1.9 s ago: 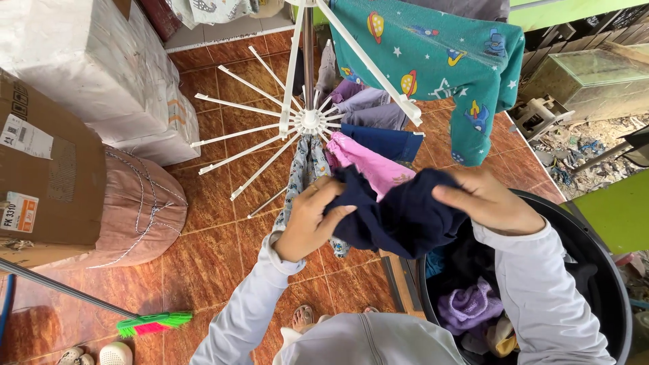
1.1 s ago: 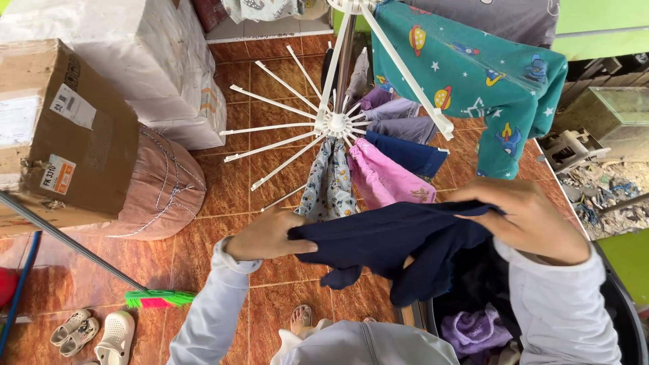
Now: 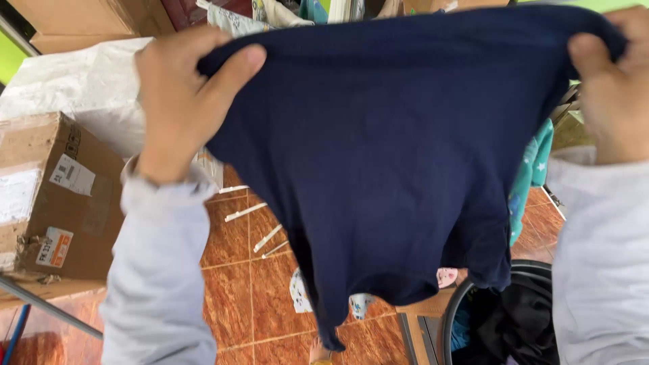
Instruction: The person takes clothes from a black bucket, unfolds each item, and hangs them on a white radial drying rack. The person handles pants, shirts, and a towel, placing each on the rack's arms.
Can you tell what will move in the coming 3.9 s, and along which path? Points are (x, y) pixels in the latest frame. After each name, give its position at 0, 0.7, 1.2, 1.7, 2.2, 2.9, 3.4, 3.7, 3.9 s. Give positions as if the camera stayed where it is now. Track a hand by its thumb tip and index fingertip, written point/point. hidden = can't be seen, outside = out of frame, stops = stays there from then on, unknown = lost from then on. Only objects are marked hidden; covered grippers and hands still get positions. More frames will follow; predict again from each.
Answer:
navy blue shirt: (390, 152) (380, 192) (382, 181) (384, 187) (387, 186) (373, 187) (380, 190) stops
white radial drying rack: (248, 211) (248, 211) (248, 211) (248, 211) (248, 211) (248, 211) (248, 211) (314, 26) (281, 10)
left hand: (262, 53)/(242, 72) (350, 110)/(349, 96) (347, 115)/(354, 97) (346, 96)/(347, 93) (351, 88)/(349, 77) (341, 108)/(343, 104) (345, 97)/(346, 91) (326, 59)/(329, 58) (299, 40)/(303, 36)
right hand: (574, 45)/(589, 37) (378, 129)/(379, 117) (379, 121)/(378, 115) (378, 122)/(376, 117) (373, 106)/(372, 96) (395, 147)/(396, 146) (390, 131)/(391, 133) (366, 74)/(367, 67) (346, 11)/(350, 8)

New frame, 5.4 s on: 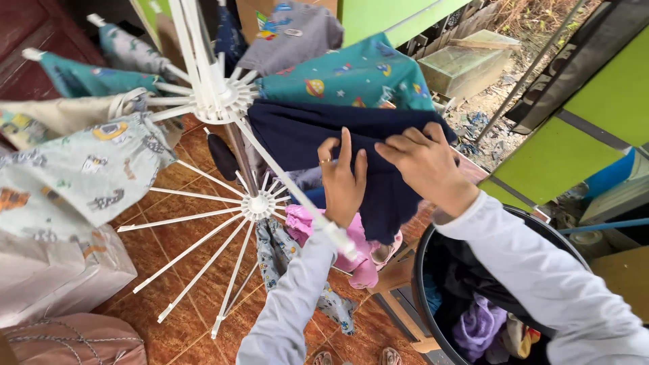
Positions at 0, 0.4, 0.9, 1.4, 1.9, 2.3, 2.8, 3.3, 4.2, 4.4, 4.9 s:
navy blue shirt: (370, 152) (345, 92) (316, 89) stops
white radial drying rack: (221, 103) (221, 103) (214, 108) (218, 112) (212, 111) (217, 111) (213, 107) (267, 211) stops
black garment: (472, 279) (472, 279) (472, 279) (472, 279) (472, 279) (472, 279) (472, 279) (472, 279) (472, 279) (472, 279) (504, 303)
left hand: (359, 152)/(345, 130) (347, 154)/(345, 135) (190, 94)/(181, 76) (200, 99)/(196, 76) (183, 148)/(208, 122) (182, 101)/(235, 113) (261, 143)/(261, 135) (288, 144)/(279, 125) (470, 273)/(468, 266) (481, 280)/(462, 239) (452, 331)/(459, 327)
right hand: (394, 149)/(384, 139) (401, 114)/(382, 94) (256, 129)/(249, 110) (223, 104)/(220, 82) (272, 145)/(263, 123) (303, 146)/(286, 131) (348, 144)/(328, 130) (406, 201)/(394, 191) (534, 308)/(540, 299) (538, 325)/(567, 298) (500, 348)/(485, 337)

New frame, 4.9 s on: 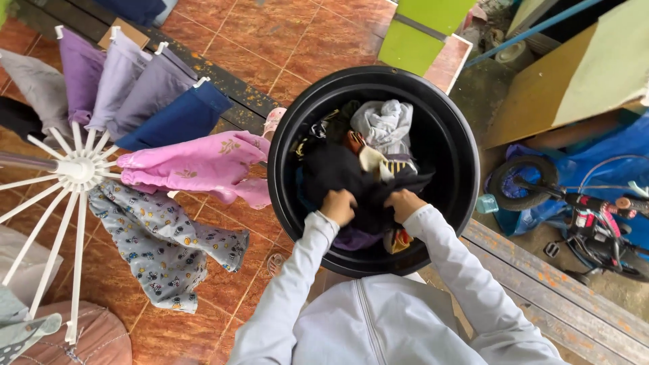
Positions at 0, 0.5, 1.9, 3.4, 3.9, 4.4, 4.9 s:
black garment: (360, 188) (349, 211) (347, 194) (346, 253) stops
olive green shirt: (345, 114) (345, 114) (345, 114) (209, 141) (218, 159) (234, 127) (266, 130)
brown and cream striped garment: (373, 158) (357, 161) (379, 166) stops
left hand: (353, 209)/(359, 203) (376, 256)/(381, 250) (334, 178)/(308, 158) (128, 99)/(143, 96) (31, 134)/(87, 152) (160, 160)/(136, 75) (139, 130)/(128, 128)
right hand: (396, 211)/(383, 205) (353, 186)/(362, 155) (326, 152)/(322, 153) (259, 92)/(263, 85) (281, 56)/(276, 55) (264, 145)/(262, 93) (339, 25)/(334, 22)

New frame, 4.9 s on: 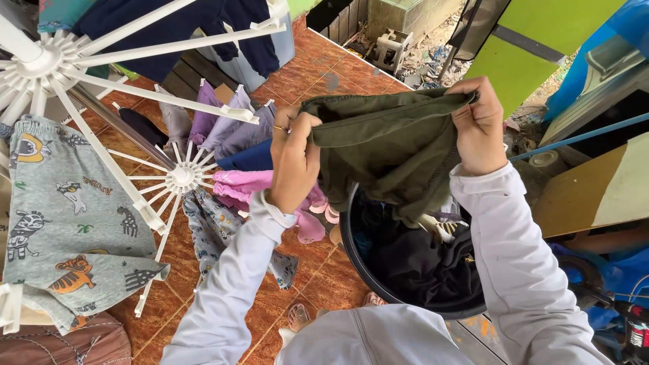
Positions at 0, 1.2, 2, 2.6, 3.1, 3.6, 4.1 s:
olive green shirt: (390, 147) (425, 182) (429, 139) (439, 167) (411, 185) (407, 125) (388, 148)
left hand: (316, 132)/(318, 127) (322, 138)/(304, 135) (342, 140)/(316, 126) (433, 130)/(425, 125) (440, 140)/(438, 112) (297, 123)/(300, 124) (313, 152)/(288, 147)
right hand: (451, 94)/(448, 92) (482, 103)/(456, 112) (523, 91)/(512, 89) (485, 125)/(483, 84) (447, 132)/(457, 111) (542, 70)/(533, 62) (513, 134)/(539, 123)

